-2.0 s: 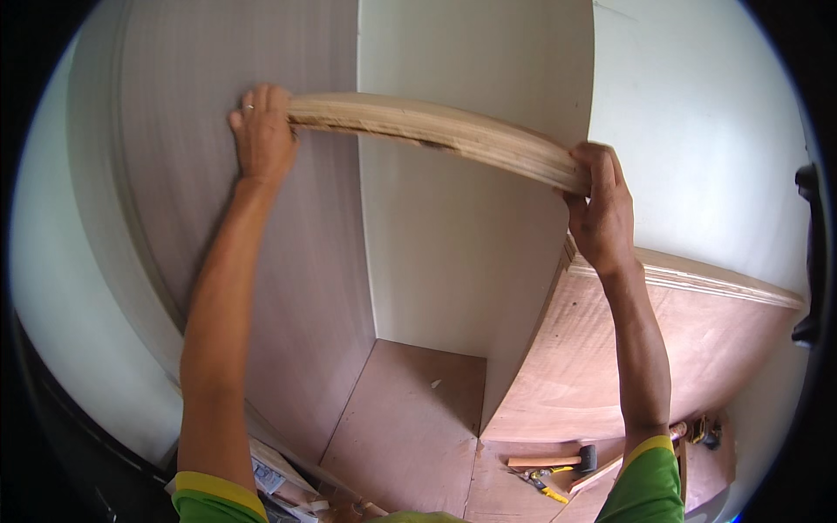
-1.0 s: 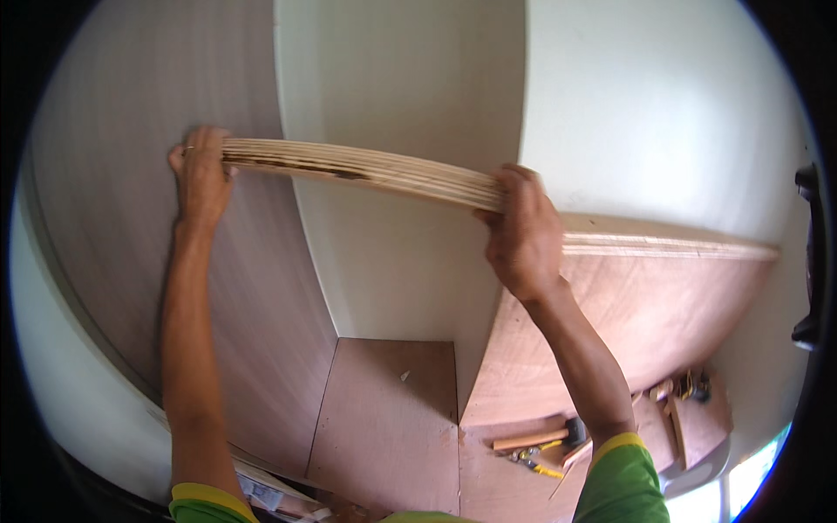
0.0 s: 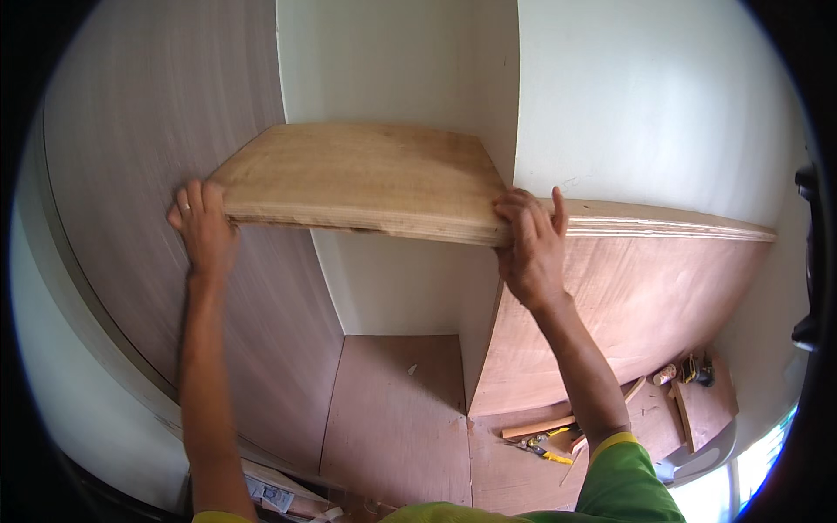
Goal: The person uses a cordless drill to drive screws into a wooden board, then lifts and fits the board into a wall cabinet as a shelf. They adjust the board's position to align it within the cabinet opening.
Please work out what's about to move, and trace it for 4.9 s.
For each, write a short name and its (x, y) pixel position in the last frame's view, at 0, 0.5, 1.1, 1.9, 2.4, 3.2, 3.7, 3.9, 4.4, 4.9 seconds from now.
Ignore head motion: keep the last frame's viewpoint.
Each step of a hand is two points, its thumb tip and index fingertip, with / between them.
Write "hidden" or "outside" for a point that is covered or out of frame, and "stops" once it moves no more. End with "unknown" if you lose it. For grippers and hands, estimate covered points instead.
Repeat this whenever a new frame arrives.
thick plywood board: (366, 174) (367, 169) (377, 183) (377, 180) (379, 179) (353, 181) (364, 186) (366, 182) (366, 183) (353, 189)
left hand: (223, 196)/(215, 168) (238, 204)/(233, 176) (235, 207)/(235, 182) (225, 210)/(224, 184) (224, 209)/(225, 182) (247, 95)/(242, 85) (277, 162)/(266, 163) (271, 163)/(267, 161) (220, 181)/(222, 181) (291, 183)/(292, 184)
right hand: (516, 222)/(501, 185) (502, 222)/(497, 195) (499, 230)/(510, 204) (503, 234)/(514, 205) (505, 238)/(512, 203) (521, 231)/(520, 204) (513, 233)/(514, 205) (513, 233)/(513, 207) (521, 237)/(515, 213) (491, 248)/(491, 218)

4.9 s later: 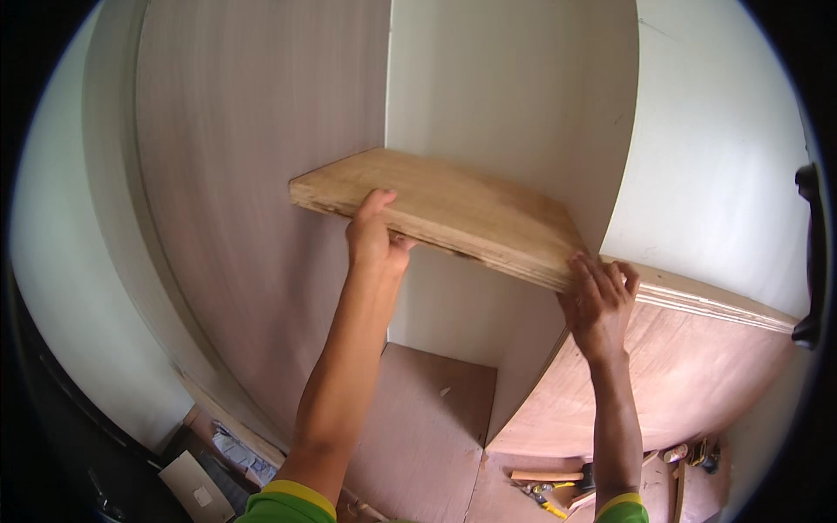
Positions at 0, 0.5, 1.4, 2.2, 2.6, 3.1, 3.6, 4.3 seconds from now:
thick plywood board: (451, 209) (419, 194) (465, 299) (388, 225) (449, 201) (384, 205) (419, 250) (467, 215)
left hand: (391, 187)/(388, 188) (364, 201)/(357, 184) (434, 408)/(479, 350) (344, 260)/(311, 234) (375, 183)/(333, 162) (402, 191)/(434, 176) (428, 218)/(458, 202) (505, 223)/(493, 184)
right hand: (564, 297)/(573, 269) (484, 358)/(502, 303) (434, 299)/(379, 262) (435, 375)/(436, 311) (515, 316)/(513, 256) (537, 349)/(548, 304) (525, 329)/(504, 288) (502, 269)/(500, 236)

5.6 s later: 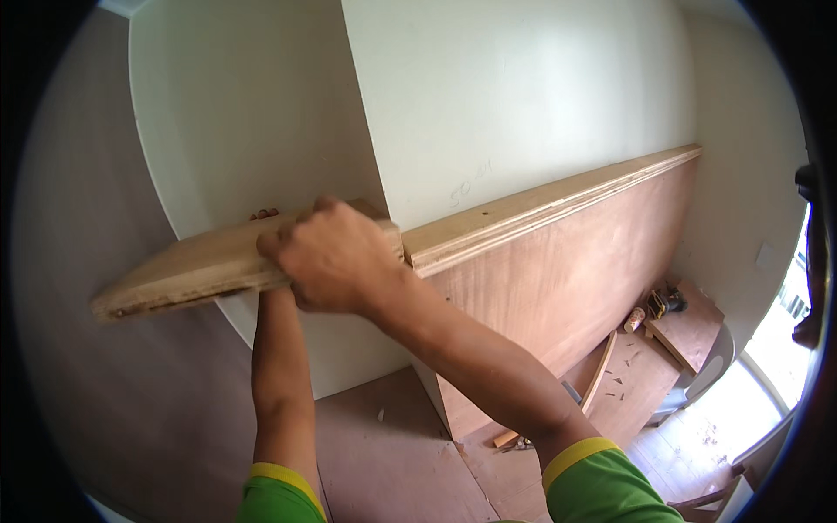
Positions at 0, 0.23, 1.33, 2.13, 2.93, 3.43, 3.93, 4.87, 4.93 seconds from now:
thick plywood board: (242, 259) (262, 260) (260, 266) (231, 213) (196, 56) (188, 69) (190, 66) (189, 51) (188, 44)
left hand: (299, 227)/(275, 209) (237, 247)/(252, 224) (234, 242)/(248, 215) (231, 188)/(247, 170) (153, 75)/(200, 60) (183, 86)/(219, 68) (207, 71)/(242, 53) (263, 57)/(247, 50) (208, 58)/(190, 42)
right hand: (314, 289)/(299, 263) (310, 290)/(300, 267) (382, 270)/(370, 255) (363, 206)/(341, 171) outside (311, 32)/outside (299, 32)/outside outside outside

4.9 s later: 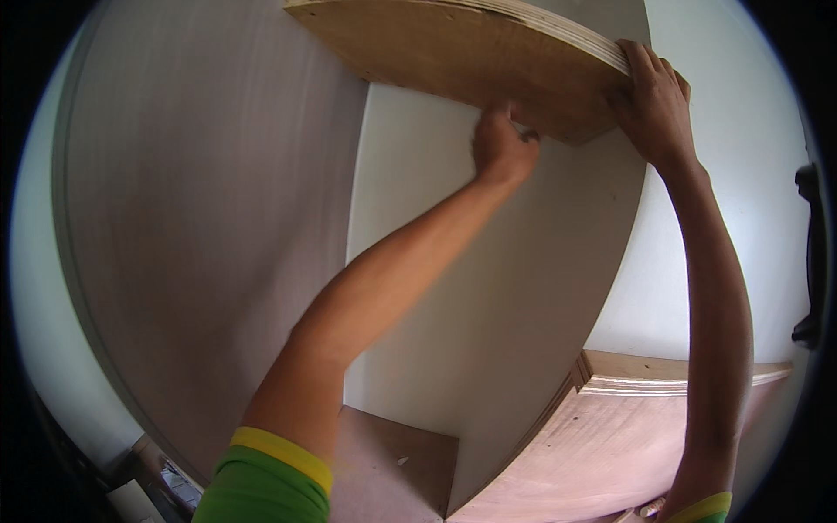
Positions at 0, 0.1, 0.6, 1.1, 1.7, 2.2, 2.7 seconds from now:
thick plywood board: (471, 59) (475, 52) (472, 51) (490, 61) (473, 56) (481, 58) (480, 59)
left hand: (531, 113)/(516, 95) (494, 82)/(489, 55) (356, 31)/outside (370, 28)/outside (348, 25)/outside (351, 26)/outside (335, 12)/outside
right hand: (616, 91)/(619, 40) (614, 92)/(616, 40) (580, 97)/(604, 37) (599, 98)/(556, 79) (628, 110)/(637, 58) (633, 103)/(637, 62) (607, 120)/(625, 78)

